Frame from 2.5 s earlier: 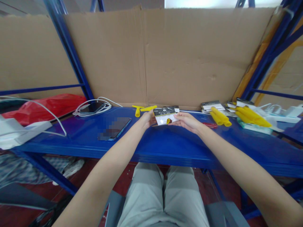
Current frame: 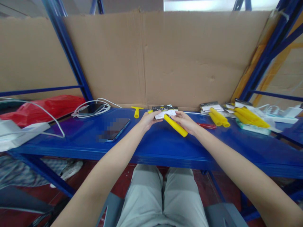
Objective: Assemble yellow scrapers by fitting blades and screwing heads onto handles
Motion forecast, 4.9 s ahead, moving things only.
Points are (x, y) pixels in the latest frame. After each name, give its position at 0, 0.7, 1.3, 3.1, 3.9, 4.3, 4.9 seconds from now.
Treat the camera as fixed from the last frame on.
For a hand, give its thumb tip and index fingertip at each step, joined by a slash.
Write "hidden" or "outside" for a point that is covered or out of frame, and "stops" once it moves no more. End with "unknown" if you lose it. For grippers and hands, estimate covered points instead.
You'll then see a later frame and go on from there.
yellow scraper with card sleeve: (170, 121) (170, 123) (173, 125) hidden (206, 111) stops
left hand: (161, 111)/(161, 110) (158, 115)/(156, 112) (159, 116)/(156, 109) (156, 114)/(156, 107) (157, 115)/(158, 107) (157, 115)/(158, 108) (157, 114)/(161, 114)
right hand: (170, 116)/(171, 113) (168, 121)/(169, 112) (169, 126)/(166, 113) unknown

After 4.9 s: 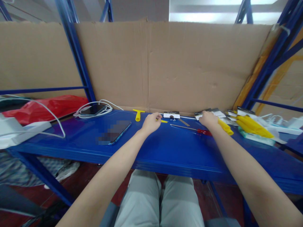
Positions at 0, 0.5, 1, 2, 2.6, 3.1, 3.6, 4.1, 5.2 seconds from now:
red-handled screwdriver: (197, 131) (197, 130) (198, 131) (204, 131) (204, 129) (203, 130) (205, 130) stops
yellow T-shaped scraper handle: (138, 115) (138, 115) (138, 115) (138, 115) (139, 113) (141, 117) (144, 122) (145, 122) (159, 127)
left hand: (159, 118)/(162, 118) (161, 121)/(165, 122) (160, 122)/(164, 123) (163, 131)/(164, 131) (142, 119)/(142, 115) unknown
right hand: (201, 118)/(202, 115) (189, 127)/(188, 127) (195, 132)/(194, 132) (199, 129)/(198, 130) (197, 127)/(197, 128) (197, 127)/(198, 127) (197, 127)/(197, 128) (197, 127)/(198, 129) (181, 123)/(175, 119)

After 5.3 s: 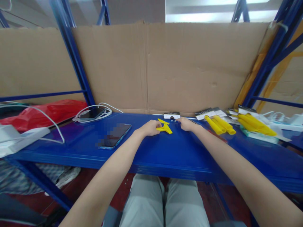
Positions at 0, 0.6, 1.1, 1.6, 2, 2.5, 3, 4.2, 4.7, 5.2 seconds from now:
metal scraper blade: hidden hidden hidden hidden hidden hidden hidden (184, 123) (184, 125) (185, 129)
right hand: (181, 124)/(174, 121) (180, 123)/(174, 122) (179, 121)/(173, 117) (176, 122)/(170, 118) (176, 122)/(170, 119) (178, 124)/(171, 122) (182, 124)/(176, 124) (187, 123)/(188, 125) (186, 128)/(189, 130) (185, 134)/(190, 135)

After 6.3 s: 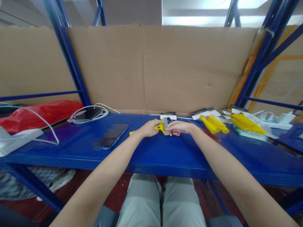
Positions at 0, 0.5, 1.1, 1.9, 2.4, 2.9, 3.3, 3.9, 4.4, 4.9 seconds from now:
metal scraper blade: (166, 126) (168, 128) (169, 128) (171, 126) (168, 129) (169, 129) (169, 129) (169, 127) (162, 131) (163, 132)
left hand: (157, 130)/(164, 123) (158, 130)/(165, 124) (158, 131)/(166, 126) (158, 131)/(164, 120) (158, 131)/(166, 121) (158, 132)/(168, 127) (160, 131)/(169, 126) (160, 130)/(169, 126) (153, 132)/(163, 132) (155, 133)/(162, 132)
right hand: (164, 131)/(167, 131) (165, 134)/(173, 135) (167, 125)/(172, 126) (168, 121)/(172, 122) (167, 125)/(171, 127) (167, 124)/(170, 126) (166, 124)/(171, 125) (167, 121)/(171, 123) (171, 123)/(172, 124) (164, 124)/(164, 126)

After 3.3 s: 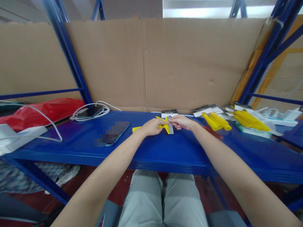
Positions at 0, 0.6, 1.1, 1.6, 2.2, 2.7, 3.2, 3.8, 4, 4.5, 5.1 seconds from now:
metal scraper blade: (170, 126) (170, 124) (163, 128) (164, 129) (164, 129) (166, 128) (168, 125) (168, 125) (169, 126) (170, 127) hidden
yellow plastic clamp plate: (160, 119) (160, 119) (160, 119) (160, 119) (158, 119) (172, 115) (176, 120) (172, 122) (171, 121) (167, 122) (166, 124)
left hand: (161, 128)/(170, 124) (161, 127)/(170, 123) (154, 129)/(164, 129) (157, 130)/(164, 129) (156, 130)/(164, 130) (158, 128)/(166, 128) (161, 126)/(168, 124) (161, 128)/(168, 122) (162, 128)/(167, 121) (162, 128)/(164, 121) (162, 128)/(164, 124)
right hand: (167, 121)/(172, 122) (168, 118)/(172, 120) (173, 120)/(173, 121) (165, 122)/(165, 123) (165, 122)/(164, 122) (177, 111)/(178, 113) (173, 116)/(174, 117) (172, 119)/(171, 118) (170, 118)/(170, 118) (168, 118)/(170, 119) (167, 119)/(169, 120)

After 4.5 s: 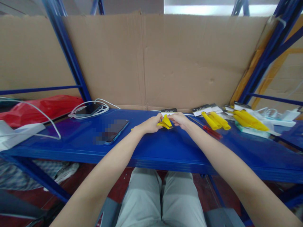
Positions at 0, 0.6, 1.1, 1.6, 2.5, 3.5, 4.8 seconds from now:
yellow plastic clamp plate: (167, 120) (167, 122) (167, 123) (168, 122) (169, 123) (170, 125) (170, 129)
left hand: (161, 127)/(163, 120) (162, 127)/(164, 122) (162, 127)/(164, 123) (162, 127)/(164, 123) (163, 125)/(165, 123) (166, 129)/(172, 126) (165, 132)/(169, 130)
right hand: (167, 116)/(170, 118) (166, 118)/(168, 119) (167, 119)/(169, 120) (167, 119)/(169, 120) (167, 120)/(168, 121) (168, 123)/(167, 125) (176, 125)/(173, 125)

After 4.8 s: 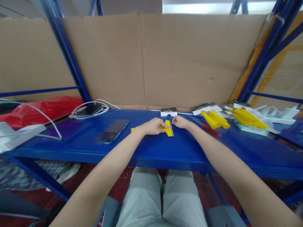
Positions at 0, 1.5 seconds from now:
right hand: (175, 124)/(172, 124) (168, 123)/(170, 120)

